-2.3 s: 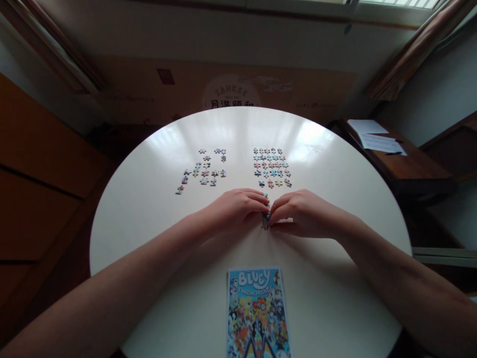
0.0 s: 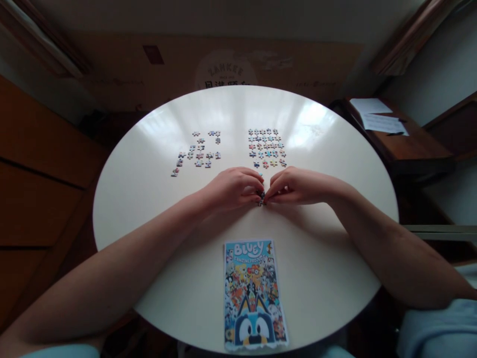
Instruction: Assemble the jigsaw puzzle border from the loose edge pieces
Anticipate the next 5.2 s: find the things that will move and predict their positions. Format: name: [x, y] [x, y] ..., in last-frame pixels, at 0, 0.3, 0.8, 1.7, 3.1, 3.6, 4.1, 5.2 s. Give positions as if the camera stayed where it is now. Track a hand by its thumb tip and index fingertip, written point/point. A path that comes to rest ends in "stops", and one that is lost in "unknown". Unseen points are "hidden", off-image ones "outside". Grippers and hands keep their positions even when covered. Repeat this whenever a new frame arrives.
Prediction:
left hand: [261, 198]/[265, 197] [261, 198]/[263, 198] [259, 197]/[262, 197] [252, 185]/[254, 188] [249, 200]/[244, 201] [253, 201]/[246, 201] [252, 201]/[245, 201] [232, 155]/[204, 168]
right hand: [272, 201]/[265, 207] [272, 201]/[264, 206] [271, 200]/[263, 205] [273, 197]/[267, 203] [272, 195]/[266, 201] [274, 195]/[268, 200] [273, 195]/[267, 199] [275, 164]/[284, 190]

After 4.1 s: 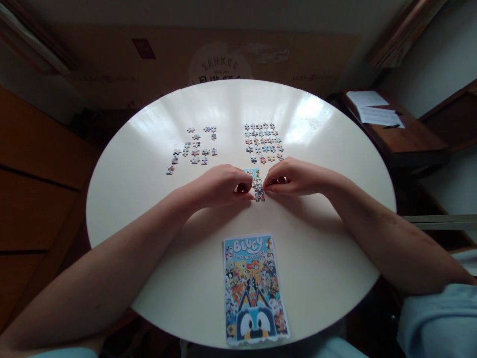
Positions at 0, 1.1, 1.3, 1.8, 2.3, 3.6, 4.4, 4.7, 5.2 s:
left hand: [251, 197]/[243, 197] [228, 150]/[200, 164] [177, 111]/[149, 140] [116, 110]/[135, 125] [121, 115]/[142, 124] [164, 129]/[175, 139] [170, 138]/[175, 138] [169, 138]/[176, 137] [185, 141]/[193, 140]
right hand: [272, 190]/[265, 195] [272, 158]/[282, 185] [273, 159]/[280, 186] [273, 161]/[276, 189] [271, 170]/[274, 194] [275, 173]/[279, 196] [276, 171]/[278, 196] [275, 171]/[279, 195] [276, 167]/[279, 192]

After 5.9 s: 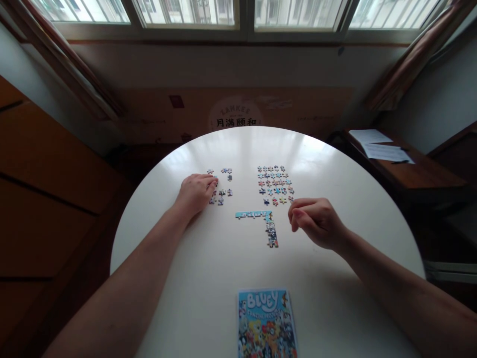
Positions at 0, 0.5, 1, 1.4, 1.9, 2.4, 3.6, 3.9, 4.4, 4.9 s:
dark multicolored jigsaw edge piece: [212, 181] [212, 181] [212, 181] hidden hidden hidden [219, 179] [224, 176] [281, 215] [282, 225]
left hand: [215, 182]/[218, 181] [212, 182]/[215, 179] [204, 179]/[210, 174] [207, 183]/[217, 180] [208, 184]/[218, 178] [211, 178]/[212, 175] [212, 183]/[223, 178] [216, 178]/[227, 175] [276, 225]/[291, 227] [281, 239]/[283, 240]
right hand: [294, 212]/[298, 235] [291, 216]/[296, 238] [291, 217]/[296, 239] [291, 216]/[295, 240] [297, 211]/[300, 236] [296, 210]/[301, 235] [297, 211]/[301, 235] [298, 211]/[302, 235] [279, 205]/[275, 218] [280, 219]/[276, 221]

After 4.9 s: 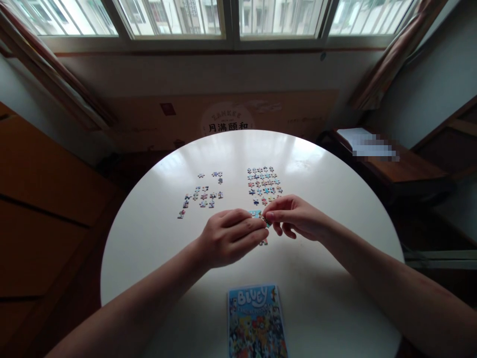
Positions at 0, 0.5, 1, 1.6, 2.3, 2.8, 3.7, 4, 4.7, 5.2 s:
dark multicolored jigsaw edge piece: [266, 223] [267, 221] [265, 228] [259, 216] [273, 236] [265, 248] stops
left hand: [265, 236]/[267, 237] [255, 222]/[258, 217] [260, 228]/[264, 225] [255, 219]/[256, 213] [252, 223]/[260, 221] [251, 231]/[269, 241] [249, 230]/[268, 241] [249, 229]/[269, 240] [248, 226]/[269, 236] [246, 223]/[266, 231]
right hand: [265, 217]/[263, 219] [266, 220]/[260, 212] [265, 226]/[267, 222] [264, 222]/[263, 220] [279, 240]/[275, 238] [272, 252]/[267, 253] [273, 252]/[266, 251] [277, 242]/[273, 242] [274, 247]/[275, 244] [273, 246]/[275, 243]

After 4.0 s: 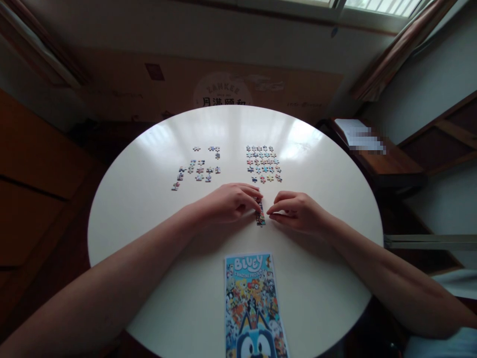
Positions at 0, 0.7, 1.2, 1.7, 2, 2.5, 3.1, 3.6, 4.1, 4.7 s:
left hand: [244, 205]/[263, 216] [244, 202]/[264, 212] [242, 199]/[261, 207] [223, 181]/[231, 185] [226, 184]/[230, 188] [228, 188]/[233, 192] [139, 149]/[146, 143] [137, 145]/[146, 141] [135, 146]/[145, 143] [153, 148]/[164, 145]
right hand: [272, 217]/[268, 217] [268, 221]/[270, 219] [268, 221]/[269, 219] [277, 203]/[278, 216] [288, 196]/[281, 215] [273, 211]/[271, 216] [271, 200]/[266, 208] [252, 203]/[245, 207] [260, 206]/[252, 209] [262, 204]/[253, 206]

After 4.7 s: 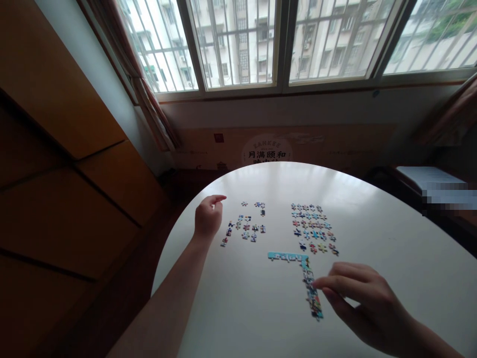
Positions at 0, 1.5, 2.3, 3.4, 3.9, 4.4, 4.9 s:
pale blue patterned jigsaw edge piece: [262, 205] [261, 200] [281, 195] [322, 313] [324, 314] stops
left hand: [219, 202]/[226, 199] [260, 200]/[261, 199] [280, 198]/[277, 194] [315, 308]/[323, 314] [320, 309]/[327, 312] [320, 319]/[324, 318] [319, 317]/[322, 319]
right hand: [325, 289]/[315, 290] [337, 249]/[326, 255] [341, 249]/[332, 255] [339, 306]/[337, 310] [333, 309]/[340, 313] [332, 319]/[338, 314] [332, 302]/[321, 304]

